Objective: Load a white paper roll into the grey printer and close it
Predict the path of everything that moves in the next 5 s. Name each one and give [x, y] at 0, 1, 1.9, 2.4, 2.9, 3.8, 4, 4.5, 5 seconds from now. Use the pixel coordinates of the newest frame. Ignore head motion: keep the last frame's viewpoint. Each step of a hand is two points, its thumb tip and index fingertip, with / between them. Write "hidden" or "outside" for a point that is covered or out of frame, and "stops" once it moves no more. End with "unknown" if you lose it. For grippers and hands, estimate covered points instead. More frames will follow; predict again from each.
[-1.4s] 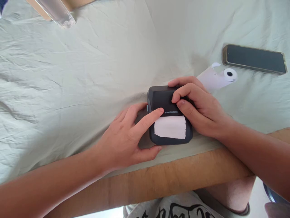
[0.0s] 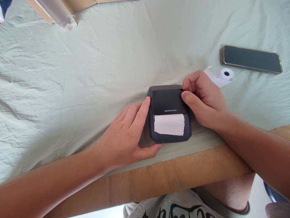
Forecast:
white paper roll with wide black core: [169, 124] [169, 124] [169, 124] [168, 106] [204, 81] [195, 93] [196, 89] stops
left hand: [157, 140]/[155, 94] [156, 142]/[154, 100] [157, 141]/[151, 98] [155, 141]/[153, 97] [156, 139]/[153, 98] [157, 140]/[154, 96] [155, 141]/[154, 97] [152, 139]/[152, 100] [152, 136]/[152, 99]
right hand: [173, 92]/[182, 94] [173, 94]/[187, 95] [179, 79]/[198, 73] [170, 104]/[171, 102] [183, 83]/[189, 71] [192, 101]/[188, 88] [234, 84]/[230, 68] [203, 86]/[208, 80] [203, 87]/[210, 75]

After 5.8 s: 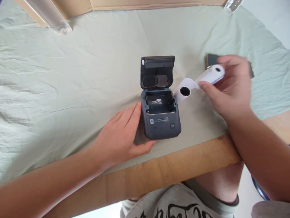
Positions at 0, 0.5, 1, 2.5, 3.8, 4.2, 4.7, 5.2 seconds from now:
white paper roll with narrow core: [211, 75] [161, 96] [159, 101] [161, 111] [162, 122] stops
left hand: [148, 137]/[146, 103] [150, 137]/[146, 103] [151, 139]/[147, 101] [149, 136]/[154, 128] [151, 139]/[148, 101] stops
right hand: [200, 82]/[211, 63] [159, 99]/[151, 97] [163, 91]/[157, 96] [164, 98]/[167, 60] [173, 104]/[174, 101] [166, 111]/[185, 114] [170, 115]/[178, 103] [165, 116]/[173, 102]

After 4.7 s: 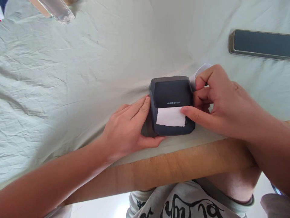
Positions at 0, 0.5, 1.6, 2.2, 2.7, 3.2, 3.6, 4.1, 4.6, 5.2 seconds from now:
grey portable printer: [172, 106] [171, 104] [171, 102] stops
white paper roll with wide black core: [202, 71] [202, 71] [202, 71] [202, 71] [202, 71] [202, 71] [201, 80] [202, 82] [204, 83] [198, 81]
white paper roll with narrow core: [171, 117] [171, 117] [169, 98] [203, 76] [240, 51] [223, 54] stops
left hand: [159, 133]/[157, 96] [156, 132]/[155, 95] [159, 132]/[152, 89] [157, 133]/[152, 89] [158, 132]/[152, 85] stops
right hand: [180, 108]/[191, 94] [174, 109]/[185, 93] [177, 89]/[176, 93] unknown

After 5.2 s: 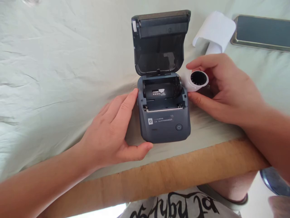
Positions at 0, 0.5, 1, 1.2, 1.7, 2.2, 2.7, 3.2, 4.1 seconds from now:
white paper roll with wide black core: [195, 79] [195, 80] [201, 60] [166, 82] [159, 103] [164, 109] [165, 121] stops
left hand: [150, 143]/[141, 85] [149, 142]/[145, 89] [148, 141]/[144, 90] [150, 140]/[145, 90] [151, 141]/[160, 108] [148, 139]/[159, 123] [150, 140]/[156, 107] [150, 141]/[146, 91] [166, 149]/[148, 80]
right hand: [185, 95]/[177, 72] [182, 95]/[177, 69] [168, 94]/[169, 26] [161, 86]/[162, 82] [158, 120]/[162, 120] [165, 90]/[174, 46] [164, 92]/[154, 78] [163, 94]/[153, 80] [170, 90]/[156, 66]

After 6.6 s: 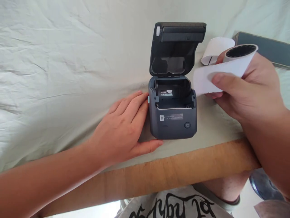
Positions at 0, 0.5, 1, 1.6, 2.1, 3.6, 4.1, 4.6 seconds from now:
white paper roll with wide black core: [229, 70] [211, 71] [205, 75] stops
white paper roll with narrow core: [217, 51] [217, 51] [217, 51] [227, 59] [235, 66] hidden hidden hidden
right hand: [206, 78]/[209, 74] [191, 84]/[198, 70] [207, 68]/[220, 40] [213, 70]/[212, 61] [216, 74]/[228, 42] unknown

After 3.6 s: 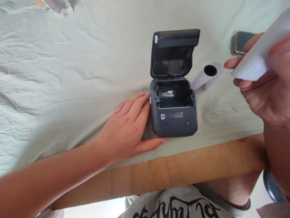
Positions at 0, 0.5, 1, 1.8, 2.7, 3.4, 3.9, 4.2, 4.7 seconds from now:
white paper roll with narrow core: hidden hidden hidden [171, 95] [169, 102] [175, 120] stops
left hand: [162, 139]/[155, 102] [164, 139]/[154, 102] [163, 140]/[154, 102] [164, 139]/[155, 101] [161, 137]/[171, 113] [161, 137]/[168, 123] [161, 138]/[165, 100] [160, 136]/[162, 97] [164, 137]/[157, 88]

